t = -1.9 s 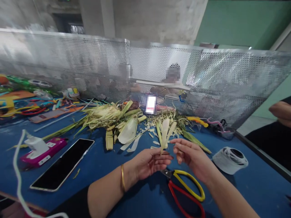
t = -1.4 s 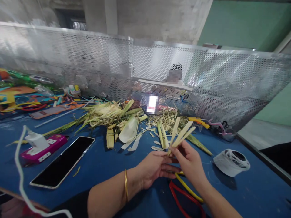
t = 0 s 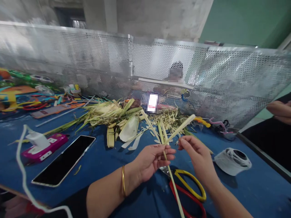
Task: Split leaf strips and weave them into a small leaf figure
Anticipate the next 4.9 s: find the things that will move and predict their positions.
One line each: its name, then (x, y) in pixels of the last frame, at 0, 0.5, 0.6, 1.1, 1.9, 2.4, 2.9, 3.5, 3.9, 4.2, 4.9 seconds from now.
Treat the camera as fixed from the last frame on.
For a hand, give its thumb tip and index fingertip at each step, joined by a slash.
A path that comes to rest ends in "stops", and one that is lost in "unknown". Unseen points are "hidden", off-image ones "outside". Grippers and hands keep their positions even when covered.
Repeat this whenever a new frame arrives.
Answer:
pale split leaf strips: (164, 145) (169, 153) (168, 152) (168, 151) (169, 150) (169, 147) (168, 147) (169, 148) (167, 146) stops
left hand: (165, 146)/(171, 148) (170, 151)/(177, 157) (168, 151)/(175, 157) (167, 148)/(172, 154) (165, 148)/(170, 155) (165, 146)/(169, 153) (163, 146)/(169, 153) (167, 146)/(170, 151) (163, 144)/(166, 148) (167, 146)/(168, 149) (165, 143)/(169, 149)
right hand: (180, 141)/(179, 144) (173, 143)/(176, 151) (172, 144)/(175, 150) (177, 143)/(176, 145) (195, 135)/(190, 134) (193, 136)/(196, 139) (197, 135)/(195, 137) (195, 137)/(195, 139) (194, 138)/(193, 139) (193, 137)/(192, 138) (187, 139)/(191, 146)

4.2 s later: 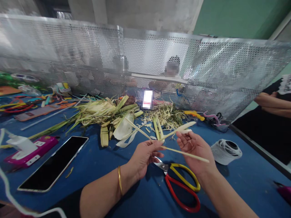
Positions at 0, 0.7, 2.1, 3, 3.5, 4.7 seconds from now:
pale split leaf strips: (162, 141) (161, 141) (160, 145) (158, 147) (161, 150) (158, 148)
left hand: (162, 142)/(162, 145) (159, 140)/(164, 145) (158, 142)/(163, 148) (160, 142)/(160, 153) (168, 153)/(160, 162) (166, 144)/(163, 152)
right hand: (187, 132)/(186, 133) (180, 134)/(185, 140) (168, 142)/(169, 155) (165, 145)/(169, 156) (166, 146)/(170, 157) (164, 149)/(160, 152)

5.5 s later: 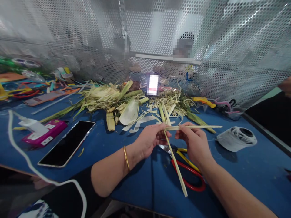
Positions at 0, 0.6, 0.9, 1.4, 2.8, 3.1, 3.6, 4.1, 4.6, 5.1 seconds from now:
pale split leaf strips: (166, 129) (164, 128) (162, 131) (170, 134) (166, 128) (163, 128) (171, 134) (171, 138) (159, 126) (165, 131)
left hand: (166, 124)/(172, 130) (166, 122)/(169, 124) (167, 125)/(170, 126) (181, 140)/(178, 147) (169, 126)/(175, 130) (167, 122)/(172, 126) (177, 137)/(180, 146) (180, 141)/(180, 150) (161, 123)/(166, 124) (171, 129)/(174, 132)
right hand: (179, 125)/(181, 132) (165, 131)/(164, 149) (165, 143)/(169, 153) (170, 130)/(172, 137) (178, 131)/(173, 133) (163, 152)/(159, 149) (180, 127)/(175, 129) (177, 129)/(174, 135) (165, 145)/(161, 146) (168, 145)/(161, 146)

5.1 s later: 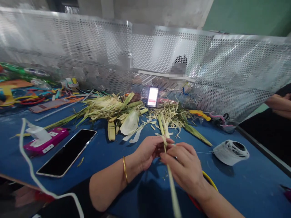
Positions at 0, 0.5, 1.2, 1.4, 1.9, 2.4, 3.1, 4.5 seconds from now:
pale split leaf strips: (165, 142) (168, 145) (166, 141) (172, 146) (174, 147) (173, 143) (172, 144) (175, 152)
left hand: (170, 140)/(173, 143) (171, 140)/(174, 145) (165, 136)/(170, 141) (176, 143)/(175, 155) (180, 147)/(175, 153) (182, 151)/(177, 149) (175, 144)/(174, 147) unknown
right hand: (167, 156)/(160, 157) (173, 139)/(175, 149) (174, 151)/(169, 147) (181, 144)/(176, 145) (176, 142)/(181, 152) (176, 140)/(179, 149) (184, 142)/(180, 145) (175, 144)/(174, 150)

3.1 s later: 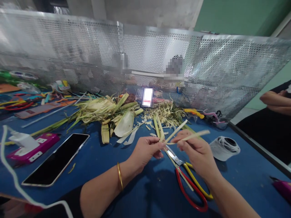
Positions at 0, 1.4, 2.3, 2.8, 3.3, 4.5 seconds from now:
pale split leaf strips: (165, 144) (168, 152) (169, 150) (170, 148) (156, 142) (161, 143)
right hand: (177, 141)/(173, 144) (168, 144)/(167, 149) (184, 130)/(184, 132) (174, 135)/(172, 140) (157, 150)/(156, 150) (167, 147)/(166, 155)

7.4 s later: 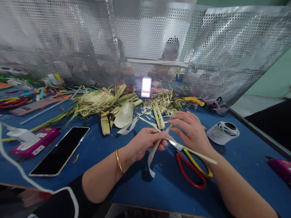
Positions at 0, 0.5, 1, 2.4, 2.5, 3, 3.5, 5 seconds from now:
pale split leaf strips: (164, 134) (161, 129) (158, 129) (166, 136) (166, 136) (168, 138) (164, 134) (159, 129)
left hand: (170, 132)/(169, 140) (163, 128)/(165, 133) (165, 128)/(164, 129) (172, 140)/(172, 144) (171, 141)/(171, 146) (174, 151)/(176, 157) (168, 129)/(170, 139) (163, 131)/(163, 128)
right hand: (174, 126)/(169, 127) (173, 136)/(173, 139) (164, 140)/(156, 138) (168, 129)/(173, 137) (169, 129)/(174, 139) (163, 135)/(164, 139) (178, 124)/(176, 131) (170, 133)/(163, 127)

